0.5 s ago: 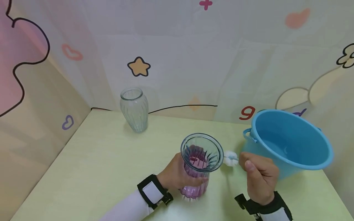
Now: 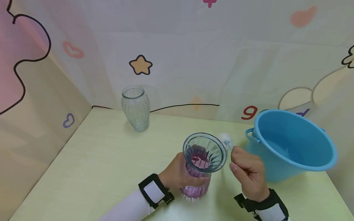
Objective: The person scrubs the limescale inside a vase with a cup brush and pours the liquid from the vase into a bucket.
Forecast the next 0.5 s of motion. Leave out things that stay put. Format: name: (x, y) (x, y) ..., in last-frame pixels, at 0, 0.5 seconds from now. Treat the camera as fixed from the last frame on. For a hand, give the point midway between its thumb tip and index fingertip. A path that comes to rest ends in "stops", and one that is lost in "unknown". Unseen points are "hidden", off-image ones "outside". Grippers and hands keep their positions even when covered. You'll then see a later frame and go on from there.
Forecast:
right hand: (235, 165) (225, 164)

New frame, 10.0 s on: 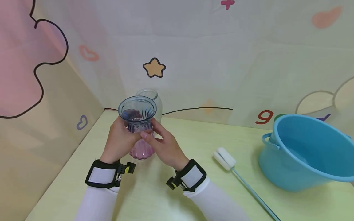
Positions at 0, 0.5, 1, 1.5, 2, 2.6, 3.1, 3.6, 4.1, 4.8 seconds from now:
blue and purple glass vase: (139, 128) (130, 128) (121, 128) stops
left hand: (148, 120) (139, 117) (130, 117) (128, 116) (126, 115) (119, 120) (121, 143) (155, 136) (149, 116) (144, 109)
right hand: (151, 124) (143, 123) (137, 124) (135, 126) (137, 127) (155, 122) (167, 116) (171, 113) (174, 109) (171, 110)

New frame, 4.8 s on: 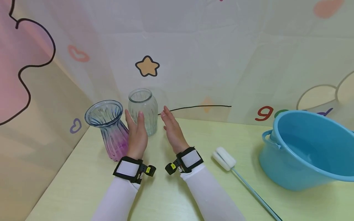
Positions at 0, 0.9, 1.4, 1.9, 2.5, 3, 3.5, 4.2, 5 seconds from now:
clear ribbed glass vase: (144, 112) (144, 112) (144, 112) (143, 112) (145, 111) (156, 113) (173, 119) (194, 133) (212, 149)
left hand: (138, 110) (138, 106) (142, 107) (147, 110) (150, 110) (161, 110) (175, 116) (195, 128) (213, 143)
right hand: (166, 110) (160, 114) (160, 114) (162, 113) (164, 109) (172, 104) (180, 113) (198, 124) (215, 140)

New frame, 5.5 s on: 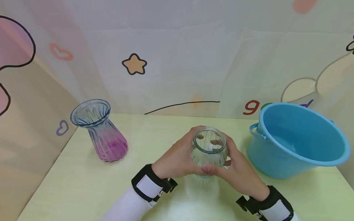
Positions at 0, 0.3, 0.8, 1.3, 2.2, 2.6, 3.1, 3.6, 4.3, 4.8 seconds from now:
blue cup brush with white sponge head: (234, 174) (234, 174) (234, 174) (234, 174) (234, 174) (234, 174) (234, 174) (234, 174) (237, 175) (243, 167)
left hand: (211, 147) (213, 149) (212, 149) (217, 143) (218, 146) stops
right hand: (211, 144) (213, 147) (214, 149) (215, 150) (216, 153) (226, 161) (239, 174) (246, 183) (248, 188) (253, 176)

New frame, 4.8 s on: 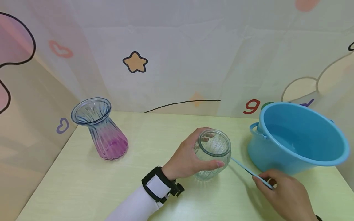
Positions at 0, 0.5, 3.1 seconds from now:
blue cup brush with white sponge head: (243, 166) (248, 156) (247, 136)
right hand: (252, 175) (259, 162) (264, 121)

